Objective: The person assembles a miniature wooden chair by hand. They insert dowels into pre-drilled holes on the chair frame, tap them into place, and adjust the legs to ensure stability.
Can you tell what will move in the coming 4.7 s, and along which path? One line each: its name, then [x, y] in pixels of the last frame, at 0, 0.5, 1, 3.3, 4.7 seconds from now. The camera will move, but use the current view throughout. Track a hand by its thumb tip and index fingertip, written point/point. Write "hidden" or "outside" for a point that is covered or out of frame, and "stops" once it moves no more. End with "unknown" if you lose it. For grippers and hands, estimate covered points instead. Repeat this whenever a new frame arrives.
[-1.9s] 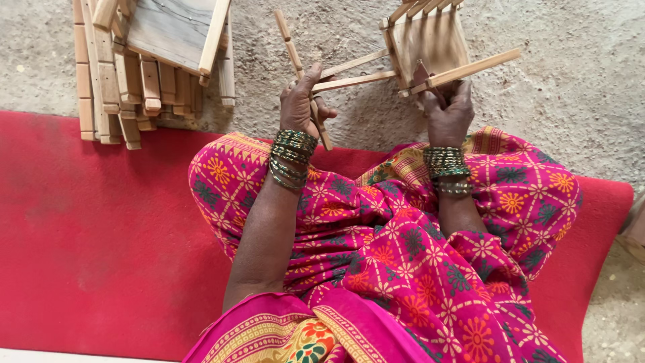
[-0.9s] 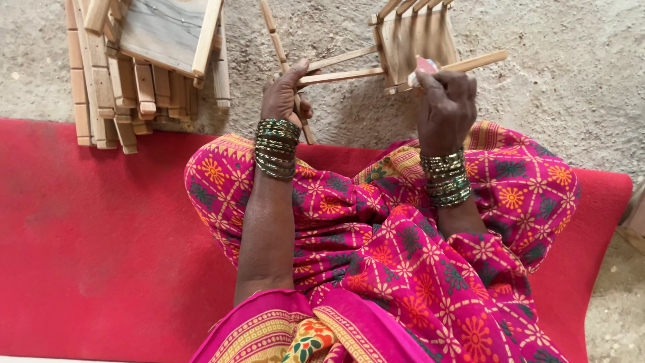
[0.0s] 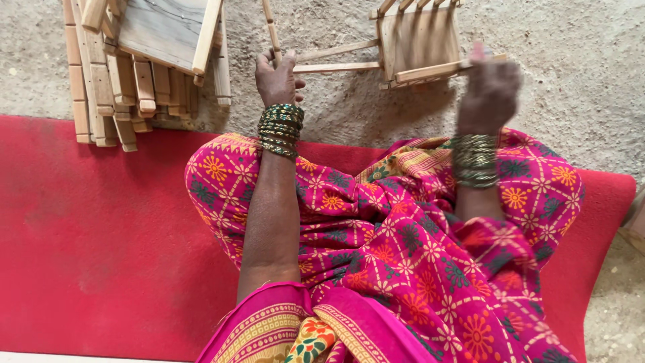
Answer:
miniature wooden cart with slatted sides and T-shaped pole: [403, 48] [405, 46] [407, 44] [407, 49] [409, 78]
small reddish piece of sandpaper: [478, 52] [490, 46] [405, 68] hidden [399, 30]
right hand: [476, 65]/[482, 47] [483, 63]/[489, 50] [414, 95]/[408, 83] outside [417, 28]/[410, 23]

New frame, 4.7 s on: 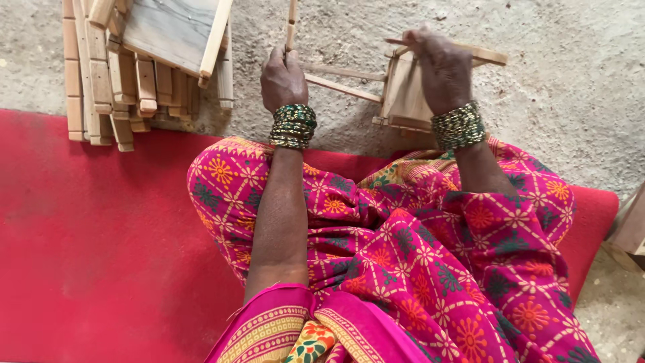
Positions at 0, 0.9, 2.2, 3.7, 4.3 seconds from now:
small reddish piece of sandpaper: [399, 42] [488, 98] [417, 96] [426, 87] [448, 72]
right hand: [416, 42]/[410, 37] [501, 88]/[502, 83] [417, 101]/[416, 94] [429, 95]/[430, 86] [469, 72]/[462, 62]

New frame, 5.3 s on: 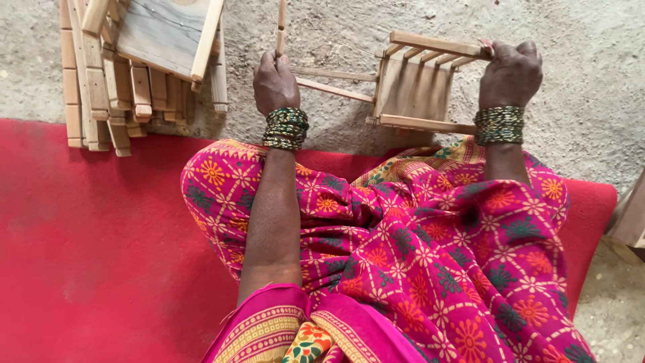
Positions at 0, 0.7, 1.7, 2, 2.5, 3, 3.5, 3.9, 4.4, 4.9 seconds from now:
small reddish piece of sandpaper: [487, 45] [480, 65] [424, 106] [460, 115] [437, 111] [388, 93] [440, 118] [416, 110] [479, 104] [477, 93]
right hand: [498, 53]/[493, 44] [483, 64]/[489, 70] [429, 103]/[439, 102] [462, 119]/[467, 111] [434, 117]/[439, 110] [395, 89]/[394, 91] [442, 121]/[443, 117] [418, 117]/[418, 107] [481, 107]/[480, 109] [478, 102]/[482, 94]

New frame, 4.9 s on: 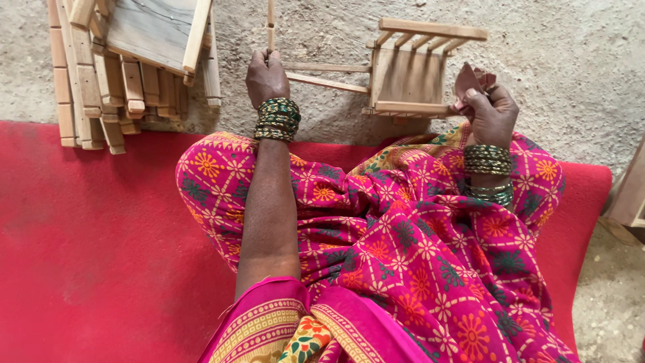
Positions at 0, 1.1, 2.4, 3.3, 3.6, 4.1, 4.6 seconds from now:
miniature wooden cart with slatted sides and T-shaped pole: [393, 77] [389, 45] [385, 44] [385, 40] stops
small reddish piece of sandpaper: [470, 83] [446, 53] [443, 77] [423, 81] [418, 80] [396, 93] [437, 85]
right hand: [472, 91]/[475, 84] [458, 59]/[457, 55] [445, 70]/[443, 69] [422, 79]/[429, 86] [422, 86]/[423, 86] [401, 95]/[406, 92] [441, 89]/[438, 91]

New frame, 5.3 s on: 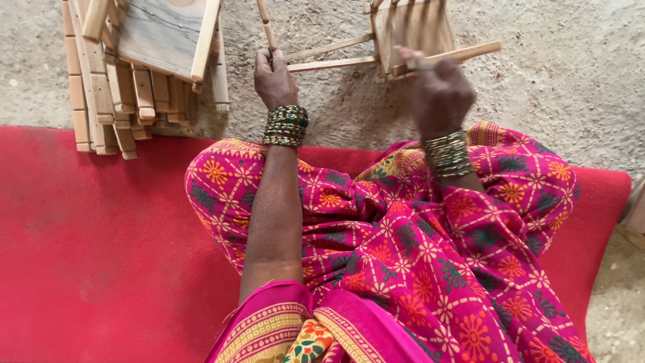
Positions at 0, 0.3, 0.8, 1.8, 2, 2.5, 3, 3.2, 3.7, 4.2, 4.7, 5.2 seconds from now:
miniature wooden cart with slatted sides and T-shaped pole: [398, 36] [404, 34] [412, 49] [417, 21] [419, 23] [419, 25] [424, 27] [423, 19] [420, 23] stops
small reddish piece of sandpaper: [407, 55] [476, 47] [500, 51] [366, 110] [377, 98] [376, 90] [390, 71] [396, 43] [383, 67] [363, 121] [320, 94] [387, 109]
left hand: [277, 51]/[279, 54] [283, 45]/[285, 50] [329, 68]/[332, 83] [336, 85]/[367, 92] [341, 89]/[373, 99] [343, 95]/[374, 105] [347, 96]/[381, 107] [348, 96]/[380, 106] [338, 93]/[374, 103] [329, 90]/[364, 100] [312, 100]/[349, 86] [321, 99]/[349, 95]
right hand: [421, 57]/[428, 54] [480, 51]/[484, 47] [506, 58]/[502, 58] [372, 118]/[368, 111] [379, 100]/[387, 100] [369, 110]/[381, 92] [398, 74]/[395, 68] [396, 46]/[405, 48] [387, 70]/[389, 71] [371, 123]/[369, 118] [329, 102]/[328, 94] [385, 119]/[382, 116]

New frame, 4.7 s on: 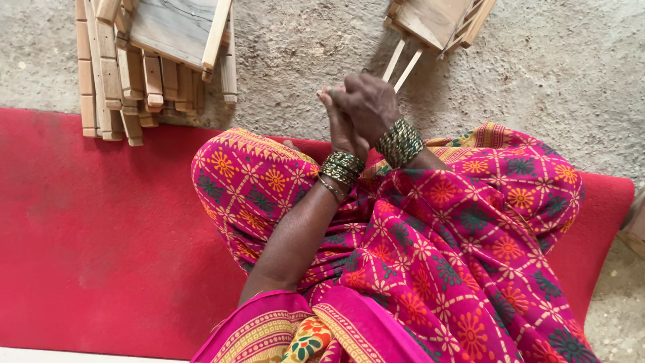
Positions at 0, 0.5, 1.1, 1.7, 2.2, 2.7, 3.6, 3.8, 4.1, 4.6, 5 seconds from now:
miniature wooden cart with slatted sides and T-shaped pole: [427, 22] [426, 25] [425, 22] [378, 9] [378, 7] [382, 14] [386, 20] [388, 13] [400, 14] [386, 27] [389, 27]
small reddish piece of sandpaper: [326, 91] [393, 108] [393, 119] [426, 99] [377, 109] [369, 95] [377, 37] [380, 20] [381, 24] outside outside
left hand: [318, 97]/[355, 85] [327, 96]/[355, 94] [360, 89]/[372, 81] [350, 89]/[351, 76] [359, 90]/[362, 80] [373, 106]/[374, 95] [384, 140]/[376, 121] [385, 142]/[379, 122] [388, 144]/[383, 127] [393, 152]/[388, 136] [396, 154]/[392, 141]
right hand: [335, 99]/[334, 91] [391, 118]/[388, 115] [403, 128]/[406, 130] [431, 104]/[433, 103] [387, 119]/[382, 109] [378, 99]/[372, 94] [390, 38]/[387, 29] [387, 21]/[389, 26] [384, 45]/[376, 31] [394, 26]/[392, 10] [400, 14]/[410, 1]

